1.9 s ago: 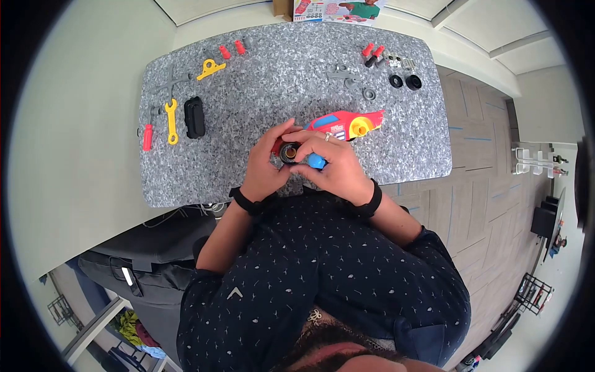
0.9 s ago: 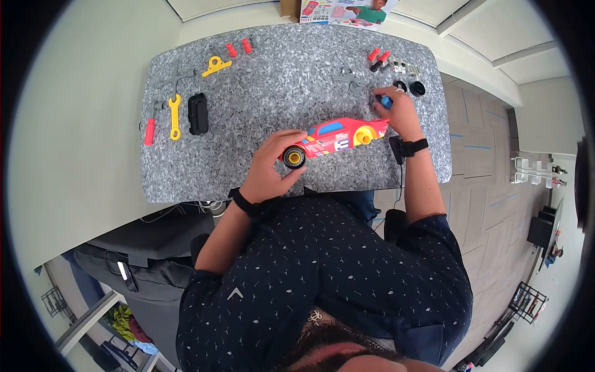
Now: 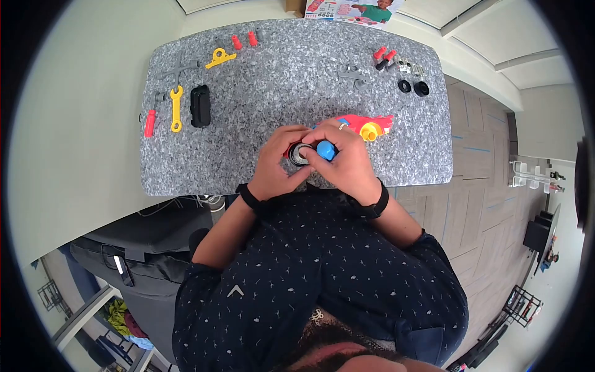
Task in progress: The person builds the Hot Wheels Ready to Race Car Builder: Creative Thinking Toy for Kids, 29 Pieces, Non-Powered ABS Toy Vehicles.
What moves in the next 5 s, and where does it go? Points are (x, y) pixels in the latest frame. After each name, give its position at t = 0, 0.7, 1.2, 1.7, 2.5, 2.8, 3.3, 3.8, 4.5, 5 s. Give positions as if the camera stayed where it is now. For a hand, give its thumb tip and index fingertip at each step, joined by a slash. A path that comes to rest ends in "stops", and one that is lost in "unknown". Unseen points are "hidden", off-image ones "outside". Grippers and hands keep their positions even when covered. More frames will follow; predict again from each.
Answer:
blue toy screwdriver: (325, 151) (322, 162) (405, 124) (402, 81) (331, 159) (334, 156) (311, 175) (293, 150) stops
black toy wheel: (299, 154) (300, 156) (302, 160) (297, 155) (295, 157) (298, 159) (290, 156) stops
silver toy screw: (390, 67) (390, 67) (390, 67) (392, 68) (302, 161) (300, 161) hidden hidden hidden hidden
left hand: (314, 167)/(309, 136) (312, 166)/(309, 136) (316, 169)/(310, 138) (316, 168)/(308, 134) (312, 169)/(306, 138) (314, 170)/(307, 140) (311, 163)/(307, 145) (296, 153)/(296, 138) (297, 149)/(301, 138) (300, 153)/(301, 139)
right hand: (306, 153)/(309, 142) (300, 172)/(308, 149) (376, 115)/(388, 108) (391, 79)/(391, 64) (305, 165)/(295, 161) (327, 160)/(308, 150) (319, 179)/(286, 169) (298, 164)/(287, 149) (295, 162)/(290, 148) (291, 169)/(281, 146)

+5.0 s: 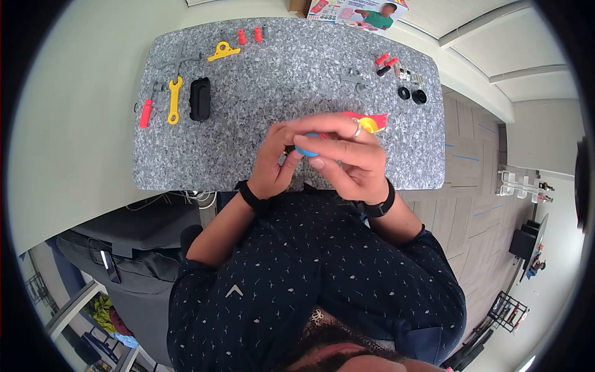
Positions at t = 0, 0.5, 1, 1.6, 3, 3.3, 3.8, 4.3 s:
red toy car body: (337, 131) (353, 124) (350, 123) (318, 131) (306, 137) (300, 144) stops
blue toy screwdriver: (308, 146) (311, 149) (306, 149) (411, 124) (365, 149) (402, 126) (409, 96) (398, 121)
black toy wheel: (293, 150) (293, 152) (293, 151) (272, 142) (256, 149) (249, 155) (249, 155) (248, 151)
gray wheel rim ring: hidden hidden hidden (271, 143) (256, 149) (249, 155) (249, 155) (248, 151)
silver toy screw: hidden hidden hidden (270, 144) (260, 150) (252, 156) (251, 156) (251, 150)
black toy wheel: (419, 96) (419, 96) (419, 96) (419, 96) (341, 140) (330, 149) (329, 150) (329, 145)
black wheel rim ring: (403, 92) (403, 92) (403, 92) (403, 92) (403, 92) (403, 92) (401, 95) (379, 118)
left hand: (303, 153)/(306, 139) (311, 160)/(309, 136) (308, 158)/(304, 130) (280, 144)/(291, 117) (318, 148)/(322, 116) (315, 158)/(316, 120) (335, 168)/(314, 121) (330, 161)/(314, 117)
right hand: (301, 167)/(296, 143) (305, 165)/(298, 139) (306, 157)/(296, 139) (398, 117)/(406, 103) (334, 162)/(348, 140) (377, 124)/(390, 110) (396, 101)/(402, 88) (378, 120)/(379, 111)

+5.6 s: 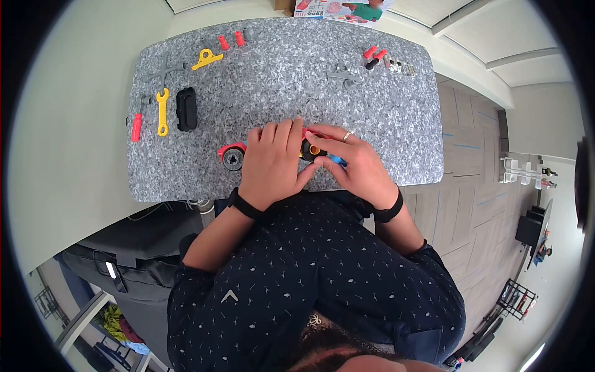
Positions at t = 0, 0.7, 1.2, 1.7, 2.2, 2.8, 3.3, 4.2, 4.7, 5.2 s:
blue toy screwdriver: (336, 160) (373, 85) (372, 78) (351, 142) (369, 151) (334, 145) (332, 136) (331, 134) (337, 141) (330, 137)
black toy screw: (372, 64) (372, 64) (373, 63) (321, 148) (316, 151) (315, 151) hidden hidden hidden hidden
left hand: (317, 162)/(300, 120) (315, 168)/(298, 123) (315, 169)/(299, 123) (317, 167)/(300, 121) (318, 166)/(301, 122) (323, 167)/(305, 128) (322, 151)/(318, 140) (315, 153)/(319, 133) (318, 152)/(326, 125) (319, 155)/(319, 127)
right hand: (318, 163)/(310, 138) (360, 86)/(367, 68) (364, 77)/(368, 63) (328, 144)/(324, 143) (410, 138)/(361, 146) (334, 159)/(322, 142) (331, 146)/(326, 122) (324, 156)/(327, 131) (327, 149)/(333, 122) (322, 150)/(324, 124)

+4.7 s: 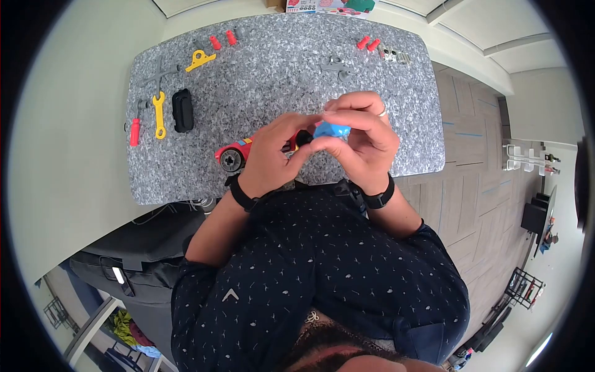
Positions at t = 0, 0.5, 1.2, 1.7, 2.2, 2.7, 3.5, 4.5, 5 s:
red toy car body: (279, 144) (278, 144) (279, 142) (279, 135) (293, 130) (298, 127) (300, 128) (300, 127) (290, 128)
blue toy screwdriver: (329, 131) (321, 128) (352, 130) (355, 135) (369, 135) (367, 133) (388, 75) (364, 117) (386, 47)
black toy wheel: (232, 160) (232, 160) (230, 160) (229, 144) (254, 159) hidden hidden hidden hidden
gray wheel rim ring: (232, 160) (232, 161) (230, 160) (228, 144) (254, 161) hidden hidden hidden hidden
silver toy screw: (231, 161) (231, 162) (229, 160) (227, 144) hidden hidden hidden hidden hidden
black toy wheel: (305, 139) (304, 141) (309, 139) (309, 140) (326, 150) (323, 152) (326, 151) (327, 151) (315, 152)
black wheel rim ring: hidden hidden (310, 140) (309, 141) (326, 152) hidden hidden hidden hidden
silver toy engine piece: (389, 55) (389, 55) (389, 55) (389, 55) (389, 55) (389, 55) (379, 73) (332, 122) (317, 124)
left hand: (313, 144)/(319, 117) (315, 148)/(313, 120) (329, 161)/(323, 108) (214, 138)/(208, 127) (245, 156)/(247, 129) (252, 155)/(255, 135) (258, 160)/(257, 140) (283, 153)/(279, 121) (267, 154)/(264, 123)
right hand: (320, 140)/(323, 112) (314, 141)/(315, 115) (339, 135)/(333, 117) (337, 140)/(334, 124) (349, 140)/(354, 133) (349, 137)/(353, 127) (377, 80)/(384, 70) (346, 126)/(345, 100) (377, 47)/(380, 33)

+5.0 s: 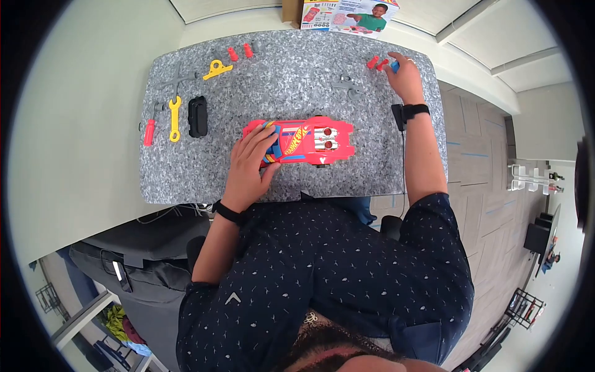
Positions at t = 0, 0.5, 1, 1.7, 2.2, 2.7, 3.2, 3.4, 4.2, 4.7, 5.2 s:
blue toy screwdriver: (394, 67) (398, 108) (382, 128) (341, 112) (332, 114) (330, 114) (334, 112) (332, 113) (331, 117) (402, 72) (384, 57)
red toy screw: (382, 65) (359, 92) (318, 125) (322, 128) (317, 126) hidden hidden hidden hidden (321, 131) (321, 131)
red toy screw: (373, 62) (373, 62) (373, 62) (373, 62) (373, 62) (373, 62) (373, 62) (373, 62) (373, 62) (373, 62) (363, 53)
left hand: (276, 164)/(275, 135) (290, 147)/(293, 121) (319, 131)/(326, 114) (325, 136)/(324, 122) (321, 129)/(325, 116) (319, 129)/(323, 109) (322, 131)/(326, 109) (319, 129)/(324, 106) (326, 144)/(327, 113) (322, 136)/(333, 113) (322, 133)/(326, 109)
right hand: (385, 67)/(389, 53) (372, 100)/(372, 93) (391, 104)/(370, 100) (358, 97)/(326, 91) (327, 119)/(317, 104) (331, 118)/(330, 101) (326, 121)/(329, 99) (325, 122)/(331, 99) (325, 124)/(323, 104) (385, 65)/(391, 54) (368, 54)/(372, 51)

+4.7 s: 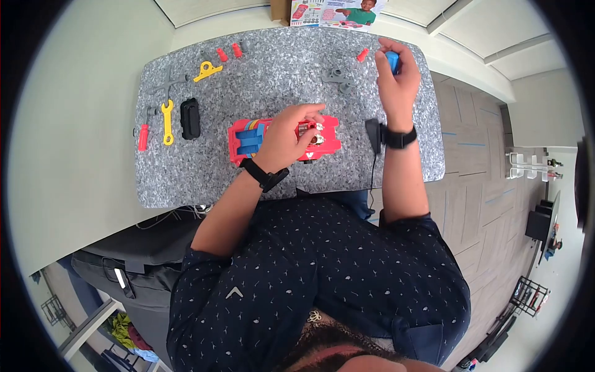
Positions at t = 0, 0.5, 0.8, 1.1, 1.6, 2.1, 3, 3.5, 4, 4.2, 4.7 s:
blue toy screwdriver: (391, 62) (373, 49) (342, 108) (361, 114) (376, 120) (330, 122) (323, 123) (325, 125) stops
red toy screw: (363, 54) (350, 46) (304, 109) (297, 124) (314, 137) (314, 136) hidden hidden hidden hidden hidden
left hand: (314, 131)/(323, 107) (314, 127)/(316, 103) (298, 118)/(296, 98) (298, 134)/(300, 112) (315, 147)/(321, 127) (318, 147)/(316, 130) (315, 141)/(318, 126) (313, 142)/(315, 113) (314, 141)/(317, 111) (313, 141)/(315, 114) (312, 143)/(319, 117)
right hand: (373, 56)/(379, 45) (357, 46)/(361, 43) (317, 110)/(319, 104) (347, 106)/(344, 98) (380, 109)/(370, 94) (345, 122)/(326, 104) (327, 130)/(327, 115) (316, 139)/(319, 112) (317, 136)/(323, 113) (317, 137)/(320, 113) (311, 140)/(324, 120)

